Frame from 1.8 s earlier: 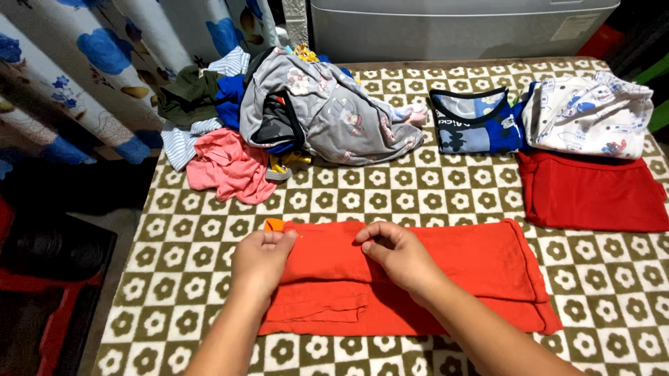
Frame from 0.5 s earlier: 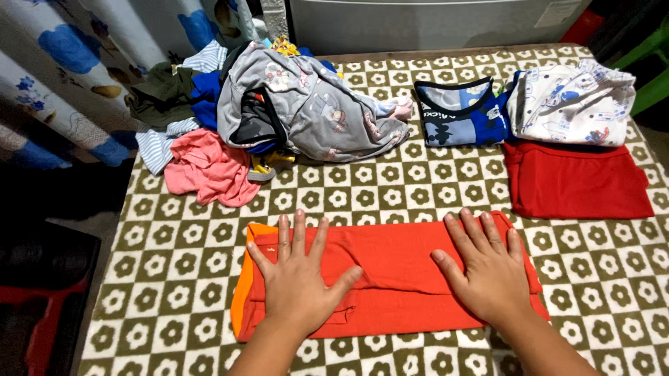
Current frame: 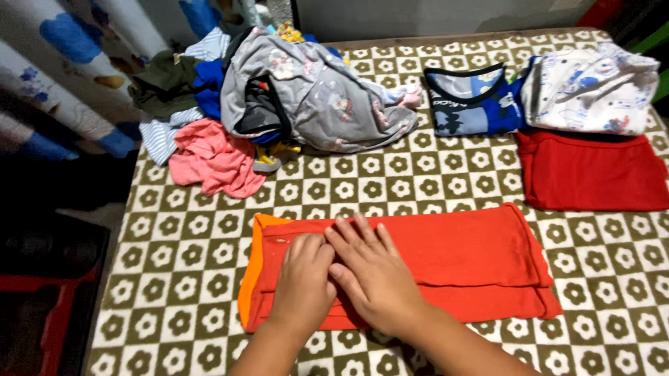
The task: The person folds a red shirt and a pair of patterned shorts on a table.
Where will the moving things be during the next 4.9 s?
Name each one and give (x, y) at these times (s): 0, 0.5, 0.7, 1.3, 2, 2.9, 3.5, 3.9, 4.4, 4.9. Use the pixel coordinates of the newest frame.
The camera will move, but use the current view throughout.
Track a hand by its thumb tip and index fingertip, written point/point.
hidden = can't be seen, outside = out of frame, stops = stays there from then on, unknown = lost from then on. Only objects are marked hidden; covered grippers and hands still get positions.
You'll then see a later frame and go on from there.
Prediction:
red shirt with orange collar: (418, 266) (418, 266) (426, 266) (392, 266) (397, 273) (401, 249) (412, 231) (384, 233) (366, 232) (386, 226)
left hand: (330, 271)/(331, 255) (345, 276)/(335, 231) (348, 278)/(334, 222) (352, 274)/(328, 220) (296, 237)/(256, 213) (292, 205)/(272, 198) (299, 188)/(279, 190) (301, 192)/(278, 187) (316, 187)/(304, 179) (402, 252)/(385, 197)
right hand: (337, 269)/(331, 231) (341, 272)/(344, 230) (342, 273)/(346, 228) (388, 277)/(399, 222) (499, 229)/(534, 226) (520, 205)/(544, 193) (524, 205)/(517, 204) (445, 203)/(458, 173) (401, 214)/(414, 181) (406, 239)/(424, 195)

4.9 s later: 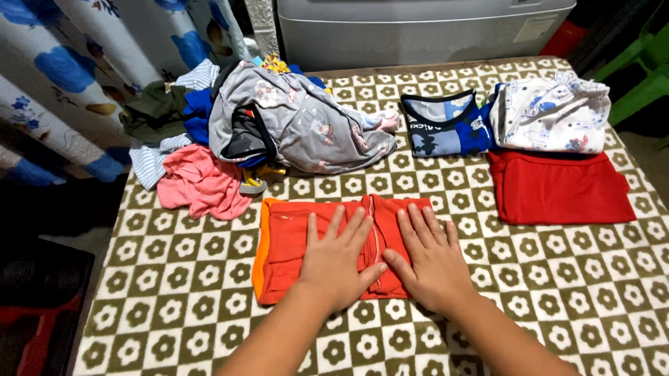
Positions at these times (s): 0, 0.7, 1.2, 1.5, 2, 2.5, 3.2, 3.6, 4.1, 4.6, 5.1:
red shirt with orange collar: (371, 242) (336, 246) (302, 278) (284, 252) (289, 253) (294, 243) (346, 168) (381, 213) (378, 212) (384, 206) (377, 204)
left hand: (386, 267)/(370, 216) (404, 273)/(385, 244) (254, 190)/(312, 200) (282, 199)/(286, 234) (272, 220)/(260, 229) (270, 220)/(252, 225) (260, 209)/(254, 223) (277, 223)/(260, 225) (363, 217)/(331, 216) (368, 202)/(344, 211) (369, 210)/(333, 210)
right hand: (391, 255)/(406, 212) (414, 231)/(416, 234) (289, 253)/(287, 226) (295, 262)/(304, 211) (293, 290)/(296, 226) (308, 249)/(348, 200) (383, 185)/(381, 162) (385, 276)/(365, 246) (376, 243)/(378, 206) (362, 257)/(368, 203) (361, 257)/(372, 203)

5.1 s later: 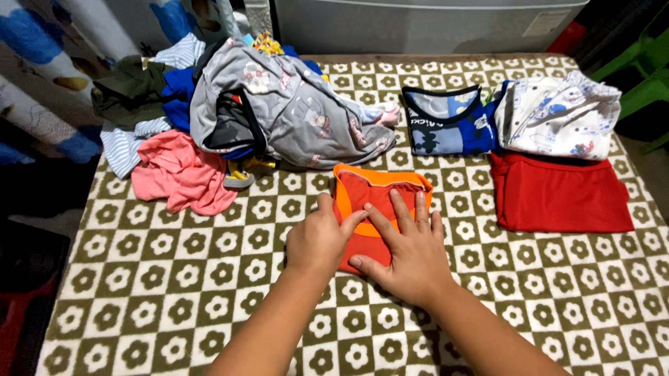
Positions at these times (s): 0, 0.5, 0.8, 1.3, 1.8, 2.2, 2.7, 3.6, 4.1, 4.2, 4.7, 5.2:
red shirt with orange collar: (376, 214) (381, 218) (389, 225) (396, 228) (395, 228) (433, 149) (491, 79) (502, 100) stops
gray Roblox-print garment: (282, 108) (282, 108) (282, 108) (282, 108) (282, 108) (282, 108) (282, 108) (282, 108) (291, 94) (304, 110) (401, 193) (427, 202)
white and yellow garment: (383, 113) (383, 113) (383, 113) (383, 113) (383, 113) (383, 113) (383, 113) (383, 113) (383, 113) (388, 116) (326, 159) (326, 159)
left hand: (364, 213)/(326, 211) (367, 222)/(329, 214) (367, 226)/(331, 217) (362, 223)/(352, 223) (353, 233)/(361, 220) (382, 147)/(397, 138) (432, 112)/(425, 113) (364, 130)/(363, 116) (323, 129)/(307, 122) (389, 158)/(375, 151) (360, 218)/(374, 168) (383, 126)/(373, 168)
right hand: (354, 264)/(369, 207) (358, 262)/(374, 206) (388, 260)/(399, 206) (446, 247)/(451, 215) (449, 242)/(452, 212) (454, 239)/(459, 209) (452, 236)/(456, 209) (452, 239)/(454, 212) (448, 239)/(451, 211) (420, 241)/(444, 200) (444, 176)/(423, 177) (513, 157)/(485, 158)

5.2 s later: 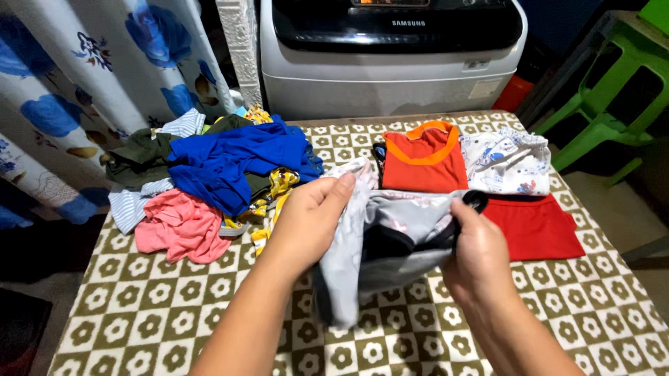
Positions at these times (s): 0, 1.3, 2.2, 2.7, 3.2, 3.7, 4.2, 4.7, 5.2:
gray Roblox-print garment: (392, 238) (425, 241) (396, 239) (402, 186) (414, 239) (413, 226) (439, 247) (400, 263) (438, 278)
white and yellow garment: (274, 214) (274, 214) (274, 214) (274, 214) (324, 216) (294, 226) stops
left hand: (349, 179)/(345, 213) (353, 181)/(360, 183) (350, 204)/(380, 202) (356, 177)/(360, 168) (368, 253)/(364, 237) (360, 213)/(375, 228) (392, 193)/(433, 200) (368, 218)/(386, 223) (407, 240)/(456, 248)
right hand: (456, 197)/(436, 199) (498, 196)/(489, 193) (420, 212)/(409, 186) (442, 182)/(418, 168) (461, 213)/(431, 205) (439, 212)/(415, 204) (437, 243)/(412, 239) (461, 251)/(446, 249) (484, 298)/(461, 291)

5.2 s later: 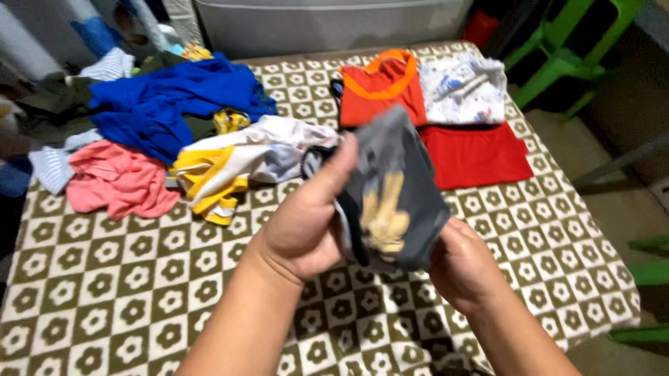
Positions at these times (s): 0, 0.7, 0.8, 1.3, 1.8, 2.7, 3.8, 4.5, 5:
gray Roblox-print garment: (392, 193) (413, 158) (416, 163) (413, 165) (438, 165) (430, 167) (389, 199) (427, 194) (397, 213)
left hand: (355, 150)/(406, 157) (409, 109)/(436, 122) (394, 98)/(431, 104) (403, 121)/(434, 137) (421, 102)/(442, 119) (261, 112)/(266, 113) (367, 217)/(350, 191) (343, 166)/(331, 170) (337, 178)/(323, 173)
right hand: (440, 213)/(420, 209) (466, 169)/(457, 156) (474, 170)/(469, 160) (448, 176)/(446, 163) (441, 163)/(406, 167) (586, 109)/(539, 107) (455, 191)/(446, 170) (521, 135)/(513, 137) (474, 162)/(476, 164)

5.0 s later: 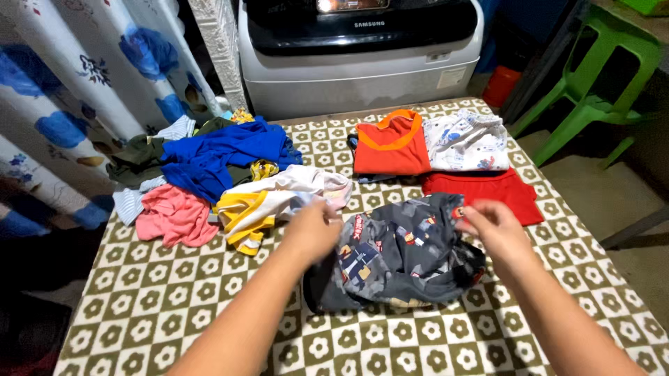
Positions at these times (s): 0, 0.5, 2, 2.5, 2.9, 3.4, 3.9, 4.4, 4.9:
gray Roblox-print garment: (397, 256) (389, 255) (386, 206) (380, 213) (402, 211) (385, 187) (412, 223) (364, 252) (362, 247)
left hand: (341, 221)/(330, 216) (335, 254)/(315, 254) (282, 156)/(300, 154) (302, 166)/(294, 167) (308, 217)/(283, 217) (216, 148)/(217, 134) (216, 202)/(229, 191) (261, 228)/(239, 214) (292, 284)/(270, 265)
right hand: (471, 210)/(474, 211) (429, 259)/(444, 276) (481, 145)/(488, 119) (489, 165)/(483, 152) (538, 124)/(528, 120) (548, 116)/(548, 109) (563, 139)/(552, 142) (448, 210)/(462, 196) (442, 279)/(447, 283)

